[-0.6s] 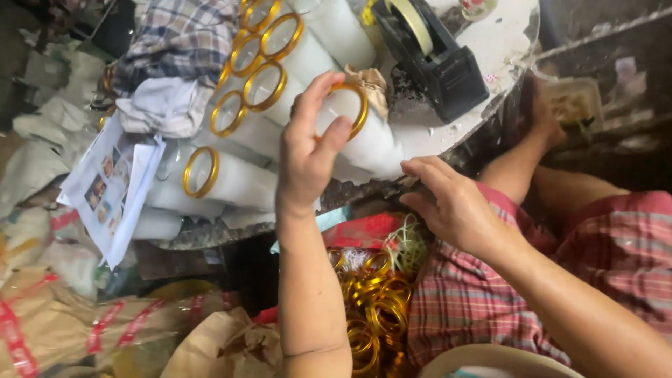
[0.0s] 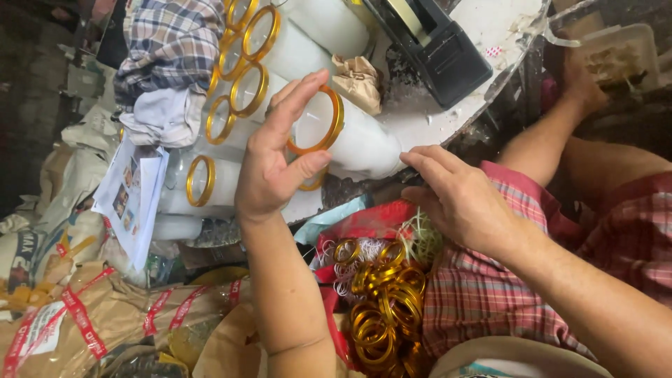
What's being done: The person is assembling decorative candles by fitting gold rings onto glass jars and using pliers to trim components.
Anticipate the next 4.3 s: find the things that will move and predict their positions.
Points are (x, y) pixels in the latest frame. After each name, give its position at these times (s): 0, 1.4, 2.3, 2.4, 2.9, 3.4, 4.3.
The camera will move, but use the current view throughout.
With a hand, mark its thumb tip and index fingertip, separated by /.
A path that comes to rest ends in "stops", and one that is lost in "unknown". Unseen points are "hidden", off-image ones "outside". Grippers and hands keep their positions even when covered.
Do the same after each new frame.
white candle in glass jar: (352, 136) (316, 164) (467, 212) (544, 188) outside outside outside
gold ring: (315, 121) (266, 186) (292, 200) (292, 200) hidden hidden hidden
left hand: (329, 150)/(317, 80) (341, 184)/(276, 139) (505, 259)/(431, 164) (562, 245)/(520, 143) outside outside outside
right hand: (406, 194)/(403, 154) (419, 116)/(399, 120) (529, 328)/(568, 273) outside/(645, 323) outside outside outside

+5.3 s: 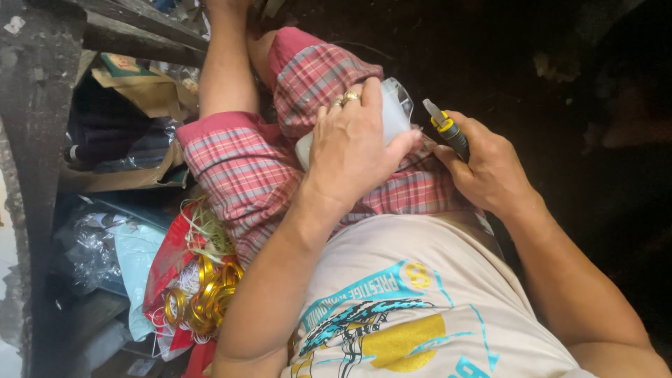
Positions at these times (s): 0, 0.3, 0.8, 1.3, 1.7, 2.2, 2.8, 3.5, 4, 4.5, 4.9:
white candle in glass jar: (359, 126) (363, 132) (362, 134) (361, 129) (362, 132) (366, 136) (367, 142) (368, 142) (367, 144) stops
black and yellow pliers: (447, 128) (443, 139) (444, 144) (439, 131) (444, 137) (447, 143) (450, 143) (452, 145) (460, 144) stops
left hand: (418, 135)/(376, 95) (424, 132)/(376, 99) (425, 133)/(378, 104) (420, 128)/(373, 82) (424, 130)/(383, 99) (427, 133)/(387, 100) (430, 136)/(389, 98) (435, 136)/(394, 98) (433, 139)/(394, 100) (437, 143)/(394, 96) (437, 143)/(396, 98)
right hand: (442, 149)/(442, 113) (441, 158)/(438, 120) (443, 158)/(438, 124) (440, 149)/(438, 124) (448, 158)/(443, 121) (450, 156)/(443, 133) (452, 163)/(446, 128) (456, 165)/(447, 128) (466, 159)/(464, 134) (468, 162)/(465, 133) (459, 167)/(462, 129)

